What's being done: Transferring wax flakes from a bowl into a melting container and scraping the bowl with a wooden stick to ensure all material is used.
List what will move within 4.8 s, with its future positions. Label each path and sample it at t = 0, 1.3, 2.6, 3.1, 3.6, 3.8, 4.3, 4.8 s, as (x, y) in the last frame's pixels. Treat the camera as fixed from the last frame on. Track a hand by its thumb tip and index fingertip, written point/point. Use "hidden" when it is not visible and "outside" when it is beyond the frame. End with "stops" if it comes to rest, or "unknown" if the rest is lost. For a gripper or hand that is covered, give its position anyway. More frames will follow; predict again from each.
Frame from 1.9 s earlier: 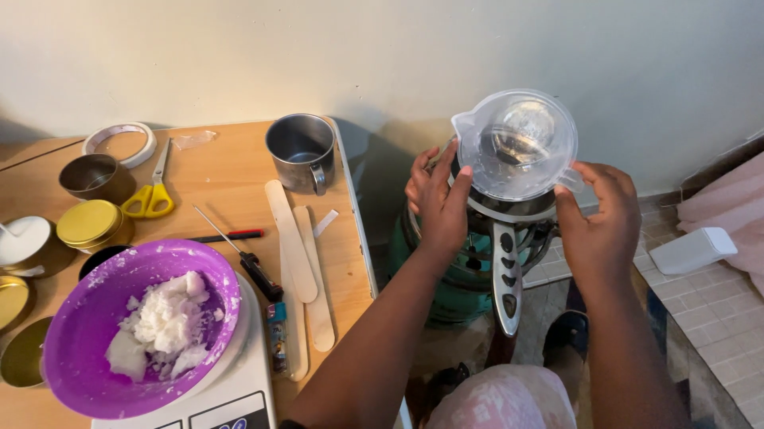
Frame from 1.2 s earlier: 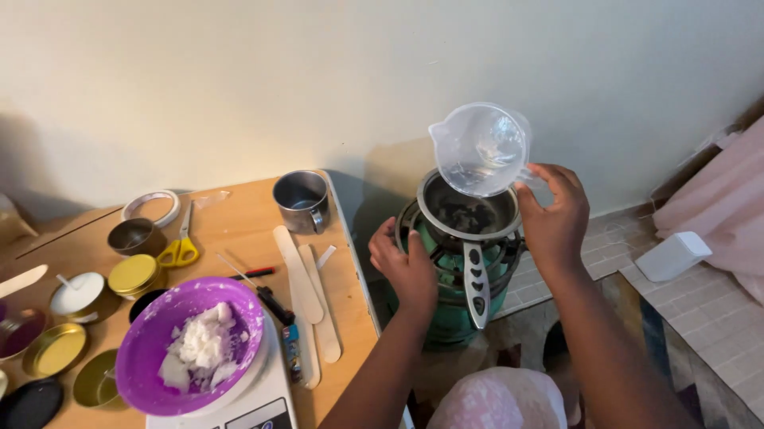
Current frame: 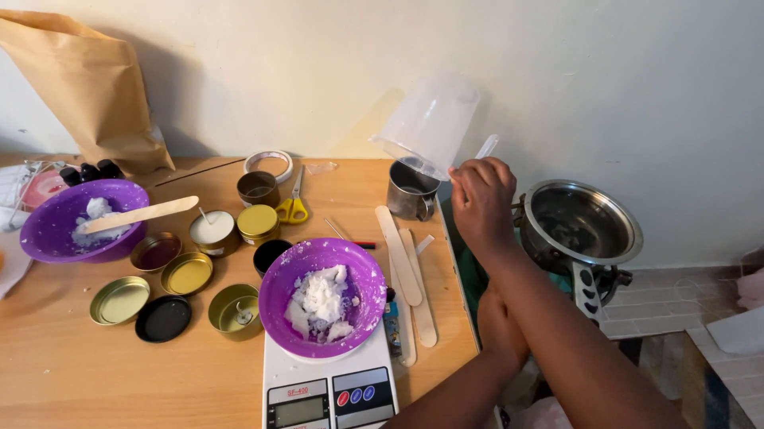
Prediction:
clear plastic measuring jug: (430, 125) (527, 152) (460, 340) (457, 337) (454, 318) stops
left hand: (515, 280)/(508, 309) (544, 313)/(536, 332) outside outside/(489, 418) (479, 422)/(477, 402) (482, 424)/(477, 404) (483, 426)/(477, 408) (485, 427)/(474, 413)
right hand: (453, 176)/(453, 177) (557, 207)/(570, 206) (587, 373)/(574, 371) (532, 317)/(550, 328) (530, 302)/(538, 309) (531, 302)/(544, 306) (533, 301)/(545, 307) (534, 300)/(553, 305)

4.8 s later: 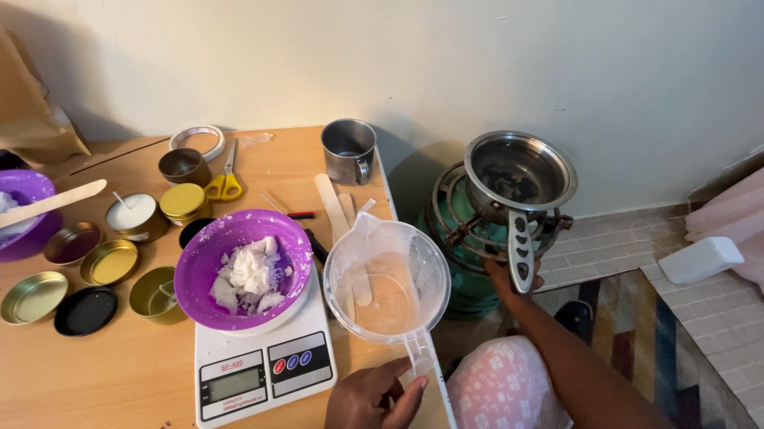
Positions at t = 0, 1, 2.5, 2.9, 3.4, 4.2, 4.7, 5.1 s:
clear plastic measuring jug: (386, 278) (385, 278) (386, 282) (386, 282) (385, 283) (383, 285) (386, 288) (387, 305)
purple plastic bowl: (243, 269) (243, 269) (243, 269) (243, 269) (246, 266) (231, 250) (298, 212) (315, 236)
left hand: (423, 381)/(415, 369) (419, 384)/(410, 366) outside (129, 272)/(124, 254) (192, 308)/(154, 274) (179, 284)/(157, 247) (223, 241)/(207, 202) (235, 264)/(222, 208)
right hand: (488, 257)/(507, 260) (490, 261)/(517, 256) (553, 324)/(540, 314) (529, 356)/(515, 344) (423, 394)/(444, 350) (411, 390)/(422, 360) (412, 394)/(423, 362) (414, 407)/(422, 369)

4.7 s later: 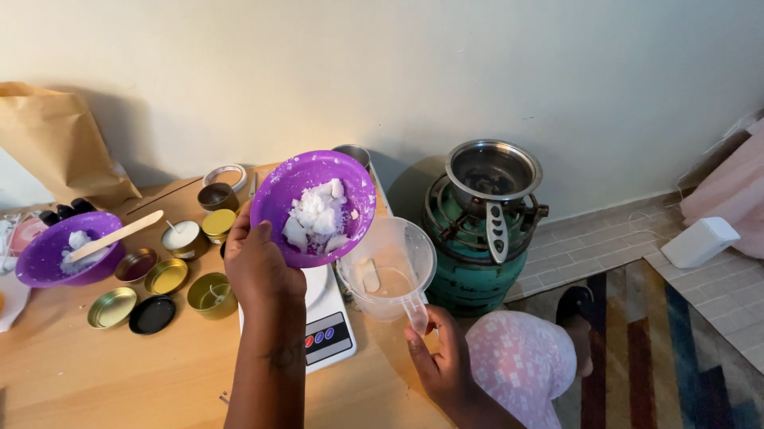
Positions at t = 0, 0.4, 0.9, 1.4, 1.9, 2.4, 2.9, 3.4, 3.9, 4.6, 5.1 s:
clear plastic measuring jug: (387, 266) (389, 278) (392, 284) (392, 284) (392, 283) (393, 282) (396, 292) (390, 285) (387, 275) (386, 290) (386, 290)
purple plastic bowl: (313, 209) (327, 218) (362, 234) (375, 238) (378, 235) (382, 235) (393, 248) (384, 240) (317, 224) (261, 220) (268, 219)
left hand: (263, 228)/(249, 204) (276, 233)/(264, 200) (320, 234)/(321, 202) (330, 255)/(339, 222) (336, 269)/(357, 242) (354, 277)/(372, 265) (366, 295)/(377, 292) (340, 276)/(331, 276) (287, 260)/(286, 266) (246, 260)/(244, 266) (248, 261)/(248, 266)
right hand: (412, 335)/(419, 312) (414, 344)/(418, 317) (412, 346)/(413, 319) (411, 344)/(412, 319) (411, 344)/(412, 318) (412, 342)/(412, 318) (413, 341)/(413, 320) (411, 343)/(413, 321) (410, 347)/(410, 325) (446, 243)/(404, 246) (353, 233)/(364, 231)

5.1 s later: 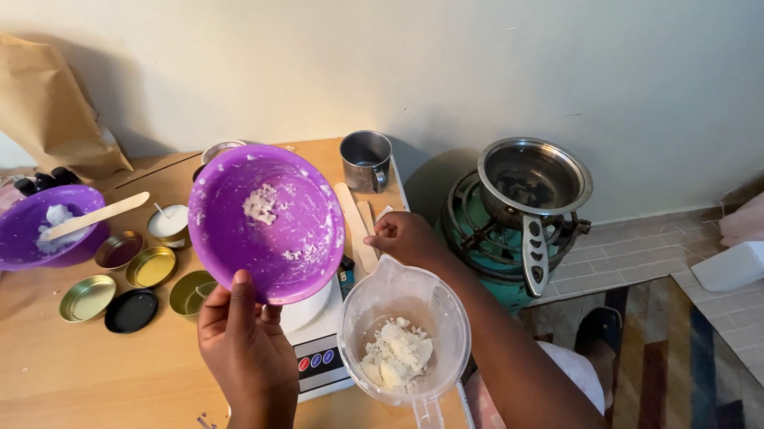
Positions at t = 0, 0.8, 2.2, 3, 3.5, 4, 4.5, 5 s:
purple plastic bowl: (266, 224) (268, 227) (261, 225) (280, 228) (297, 230) (292, 229) (271, 229) (290, 231)
flat wooden stick: (357, 229) (357, 229) (374, 189) (368, 242) (371, 245) (374, 247) (387, 200) (478, 261)
left hand: (236, 279)/(236, 284) (235, 280)/(233, 287) (229, 279)/(223, 292) (243, 281)/(239, 291) (256, 282)/(252, 286) (254, 281)/(249, 288) (241, 286)/(237, 291) (254, 291)/(245, 296)
right hand: (367, 240)/(379, 238) (361, 242)/(376, 237) (386, 228)/(382, 224) (356, 276)/(364, 225) (360, 263)/(364, 236) (369, 257)/(375, 237) (413, 234)/(411, 234) (483, 292)/(480, 284)

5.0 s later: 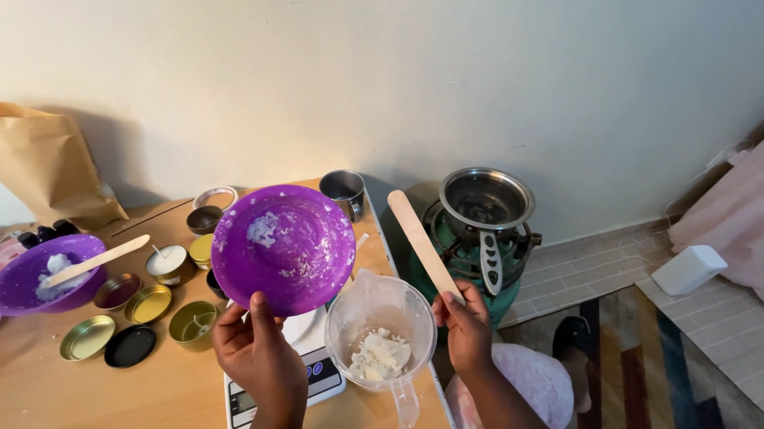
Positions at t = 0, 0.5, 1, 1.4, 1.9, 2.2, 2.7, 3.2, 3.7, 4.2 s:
purple plastic bowl: (283, 249) (343, 264) (369, 274) (380, 274) (363, 238) (348, 234) (355, 236) (368, 249) (370, 242) (374, 246)
flat wooden stick: (425, 248) (452, 275) (449, 280) (449, 284) (450, 281) (453, 275) (458, 233) (403, 210) (458, 232) (464, 287)
left hand: (254, 300)/(246, 306) (305, 305)/(295, 307) (328, 311)/(318, 315) (339, 309)/(329, 314) (323, 267)/(318, 273) (315, 273)/(308, 278) (316, 268)/(312, 276) (326, 273)/(324, 268) (325, 275)/(322, 262) (329, 278)/(327, 272)
right hand: (450, 294)/(448, 288) (474, 322)/(470, 315) (478, 320)/(471, 309) (474, 319)/(471, 308) (477, 318)/(473, 307) (484, 314)/(479, 304) (504, 289)/(496, 274) (454, 258)/(442, 239) (497, 288)/(491, 270) (508, 332)/(501, 314)

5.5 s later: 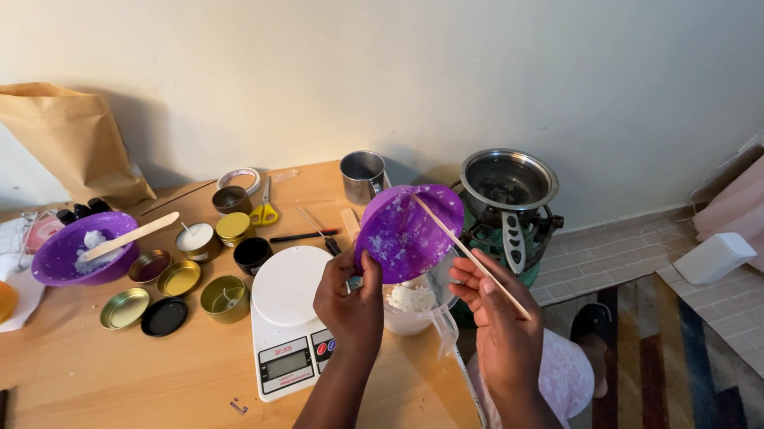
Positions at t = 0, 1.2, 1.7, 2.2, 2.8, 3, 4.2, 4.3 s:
flat wooden stick: (470, 256) (462, 272) (466, 268) (443, 286) (463, 276) (463, 289) (462, 282) (477, 276)
right hand: (488, 282)/(478, 252) (480, 295)/(469, 272) (477, 293)/(469, 267) (455, 308)/(443, 283) (472, 294)/(462, 277) (481, 303)/(466, 290) (478, 296)/(467, 281) (485, 292)/(476, 276)

